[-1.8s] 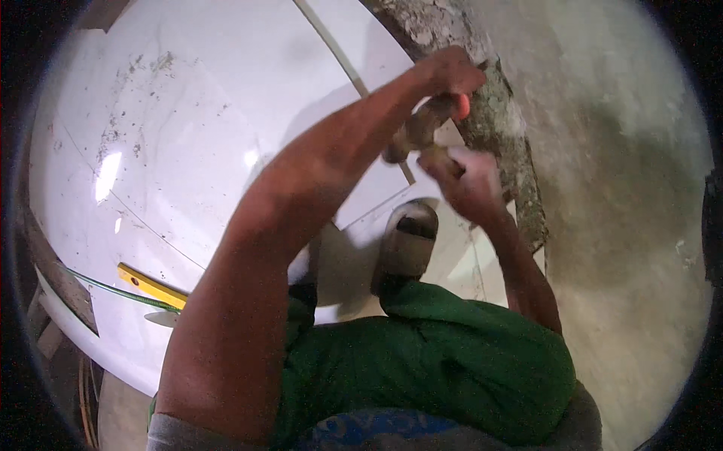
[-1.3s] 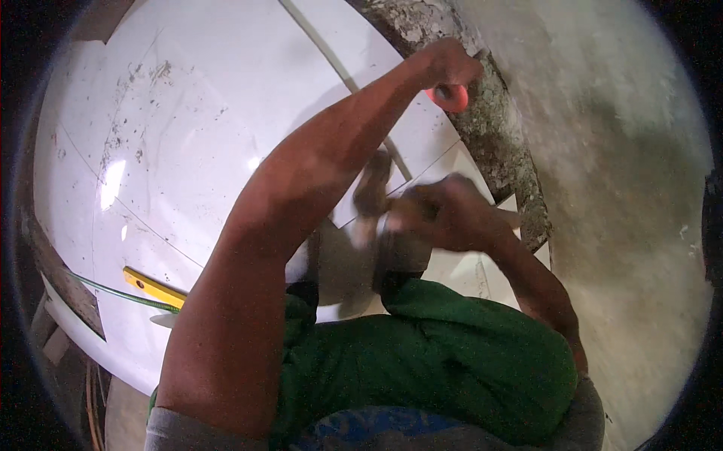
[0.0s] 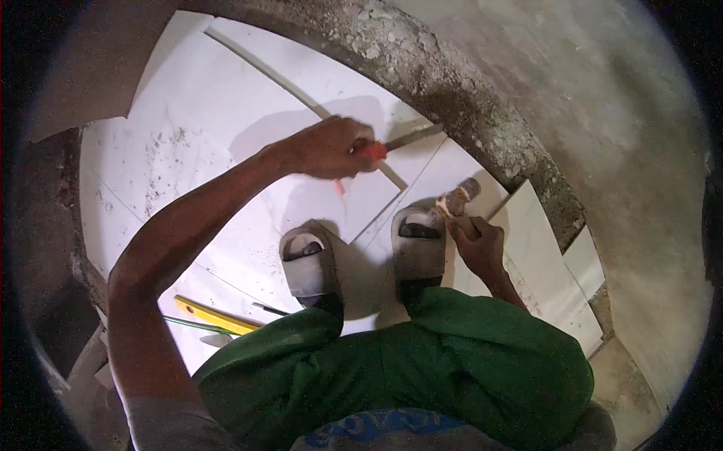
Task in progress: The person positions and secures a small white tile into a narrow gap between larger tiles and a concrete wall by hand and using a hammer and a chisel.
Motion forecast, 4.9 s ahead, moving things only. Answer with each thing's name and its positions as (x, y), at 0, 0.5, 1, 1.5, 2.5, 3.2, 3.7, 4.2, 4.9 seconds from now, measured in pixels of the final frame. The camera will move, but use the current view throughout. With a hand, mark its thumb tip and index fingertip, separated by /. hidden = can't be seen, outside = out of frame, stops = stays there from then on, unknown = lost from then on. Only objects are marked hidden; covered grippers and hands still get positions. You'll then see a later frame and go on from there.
chisel with orange hand guard: (378, 149) (247, 179) (191, 191) (194, 194) (194, 198) (194, 196) (192, 207) (187, 194) (207, 145)
left hand: (373, 162)/(366, 155) (247, 194)/(249, 187) (192, 194)/(200, 189) (190, 196)/(205, 189) (190, 207)/(200, 193) (194, 203)/(203, 194) (193, 211)/(197, 204) (203, 195)/(208, 189) (214, 153)/(216, 154)
right hand: (452, 227)/(465, 228) (463, 224)/(473, 231) (430, 114)/(445, 77) (363, 58)/(383, 25) (417, 84)/(421, 51) (444, 124)/(452, 112) (419, 147)/(425, 121) (469, 227)/(481, 222) (463, 229)/(472, 220)

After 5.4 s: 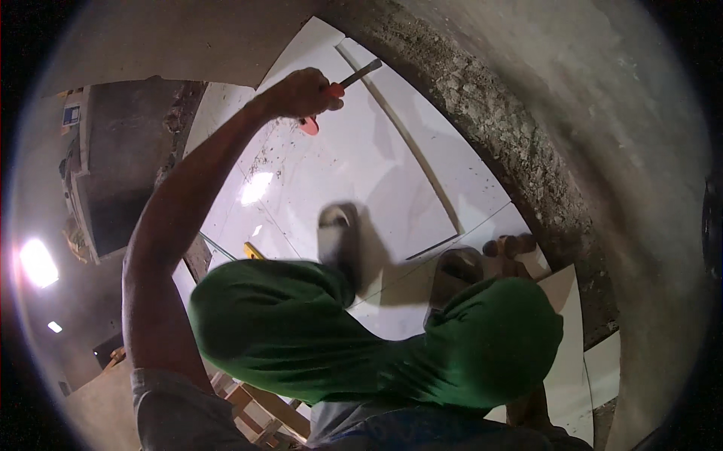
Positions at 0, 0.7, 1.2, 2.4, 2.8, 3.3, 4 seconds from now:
chisel with orange hand guard: (336, 90) (346, 70) (386, 59) (384, 55) (390, 55) (419, 53) (401, 52)
ball-peen hammer with wooden handle: (508, 255) (466, 184) (396, 149) (318, 158) (319, 149) (360, 78) (315, 173)
left hand: (338, 101)/(325, 103) (352, 74)/(348, 83) (392, 43)/(400, 55) (383, 54)/(402, 47) (392, 45)/(401, 53) (412, 45)/(414, 54) (408, 39)/(410, 52)
right hand: (497, 280)/(505, 274) (482, 207)/(481, 188) (406, 172)/(417, 156) (326, 158)/(339, 152) (332, 143)/(344, 138) (344, 111)/(357, 113) (333, 176)/(342, 165)

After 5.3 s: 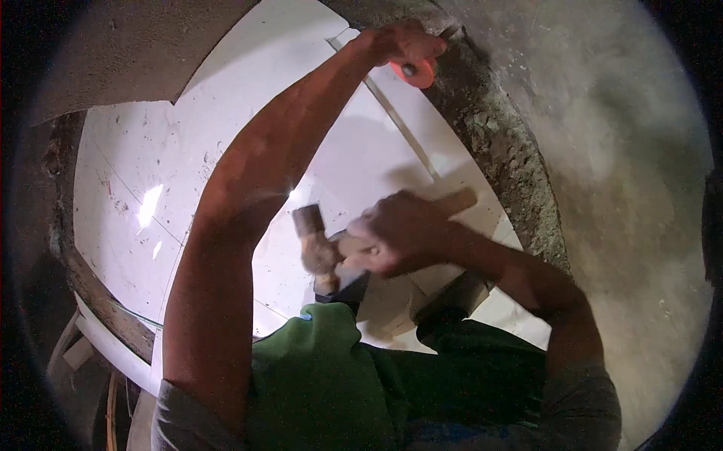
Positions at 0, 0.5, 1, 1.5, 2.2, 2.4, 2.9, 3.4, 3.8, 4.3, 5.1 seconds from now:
chisel with orange hand guard: (423, 63) (401, 54) (412, 55) (446, 16) (437, 93) (441, 93) (437, 93) (440, 93) (439, 86) (446, 85) (449, 86)
ball-peen hammer with wooden handle: (339, 249) (341, 196) (383, 109) (433, 226) (432, 224) (415, 213) (357, 255) (336, 265) (341, 254) (354, 260) (349, 258)
left hand: (427, 62)/(434, 58) (424, 53)/(419, 57) (419, 58)/(424, 54) (464, 32)/(455, 37) (447, 84)/(438, 96) (450, 86)/(445, 96) (445, 88)/(449, 91) (443, 89)/(448, 88) (454, 78)/(446, 85) (452, 83)/(449, 83) (471, 82)/(454, 86)
right hand: (365, 233)/(375, 216) (372, 193)/(379, 186) (378, 141)/(400, 153) (440, 245)/(455, 233) (441, 247)/(454, 233) (421, 235)/(437, 223) (381, 264)/(386, 246) (375, 262)/(374, 248) (368, 252)/(376, 236) (378, 248)/(393, 233) (379, 257)/(391, 238)

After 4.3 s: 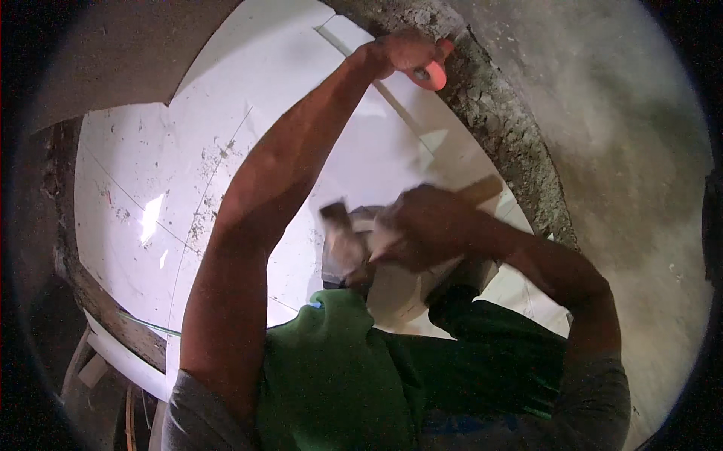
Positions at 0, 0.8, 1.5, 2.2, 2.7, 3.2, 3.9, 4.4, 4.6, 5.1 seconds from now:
chisel with orange hand guard: (436, 63) (440, 64) (448, 61) (444, 58) (454, 68) (424, 66) (426, 53) (420, 50) (429, 43) (438, 48)
ball-peen hammer with wooden handle: (359, 241) (353, 239) (414, 123) (486, 230) (505, 232) (436, 206) (380, 148) (356, 206) (401, 95) (410, 99)
left hand: (442, 61)/(439, 61) (460, 57)/(444, 64) (458, 58)/(442, 68) (445, 44)/(455, 51) (454, 76)/(453, 72) (431, 52)/(437, 62) (425, 34)/(435, 43) (430, 53)/(438, 45) (431, 57)/(432, 45) (439, 45)/(437, 51)
right hand: (383, 227)/(396, 211) (384, 236)/(395, 216) (407, 149)/(427, 157) (491, 244)/(511, 235) (503, 248)/(515, 242) (444, 228)/(457, 212) (392, 166)/(402, 156) (386, 208)/(396, 195) (401, 154)/(414, 152) (404, 146)/(420, 146)

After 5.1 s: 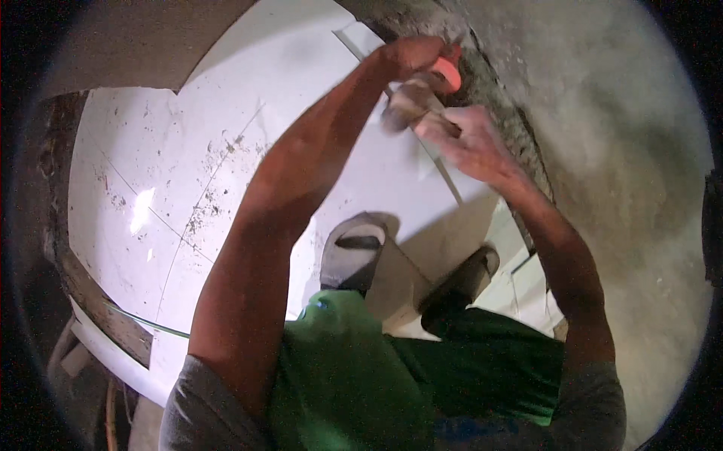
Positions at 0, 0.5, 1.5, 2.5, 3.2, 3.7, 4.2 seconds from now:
chisel with orange hand guard: (450, 64) (441, 64) (448, 61) (449, 77) (475, 79) (463, 78) (469, 78)
ball-peen hammer with wooden handle: (423, 112) (396, 186) (415, 196) (498, 248) (449, 135) (424, 189) (510, 223)
left hand: (451, 61)/(447, 67) (451, 55)/(454, 64) (463, 50)/(460, 57) (461, 75)/(460, 73) (461, 86)/(470, 68) (469, 87)/(473, 74) (468, 58)/(475, 64)
right hand: (414, 156)/(427, 157) (416, 193)/(429, 187) (441, 188)/(451, 177) (498, 264)/(515, 261) (443, 167)/(460, 167) (452, 214)/(454, 193) (521, 236)/(532, 225)

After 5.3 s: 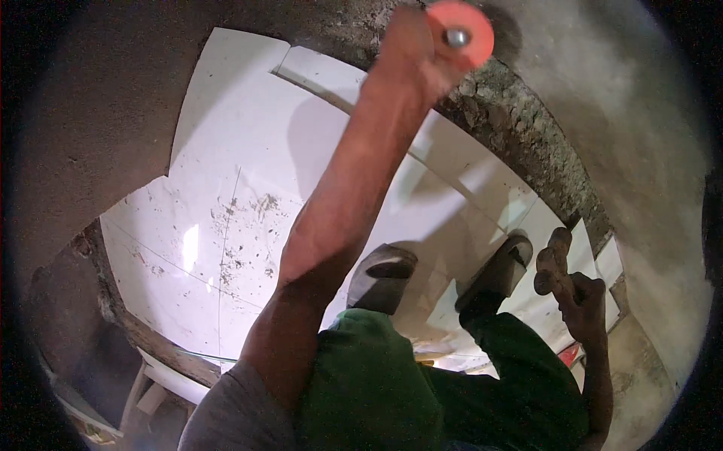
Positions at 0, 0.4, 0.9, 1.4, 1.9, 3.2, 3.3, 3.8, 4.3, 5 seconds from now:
chisel with orange hand guard: (458, 36) (438, 101) (451, 122) (455, 137) (424, 132) (441, 119) (446, 120) (453, 120) (451, 119) (455, 113)
ball-peen hammer with wooden handle: (559, 276) (544, 318) (514, 283) (554, 303) (543, 352) (480, 337) (479, 330) (386, 305) (429, 224) (397, 298)
left hand: (431, 10)/(446, 11) (437, 80)/(446, 83) (453, 102)/(456, 111) (464, 134)/(461, 135) (431, 132)/(428, 130) (454, 105)/(453, 111) (460, 106)/(457, 112) (467, 103)/(466, 114) (466, 100)/(465, 111) (466, 96)/(464, 108)
right hand: (555, 285)/(560, 294) (544, 326)/(549, 337) (509, 308)/(525, 302) (548, 316)/(552, 317) (538, 364)/(533, 363) (482, 350)/(496, 342) (480, 341)/(494, 332) (424, 286)/(429, 273) (441, 244)/(448, 232) (424, 265)/(426, 250)

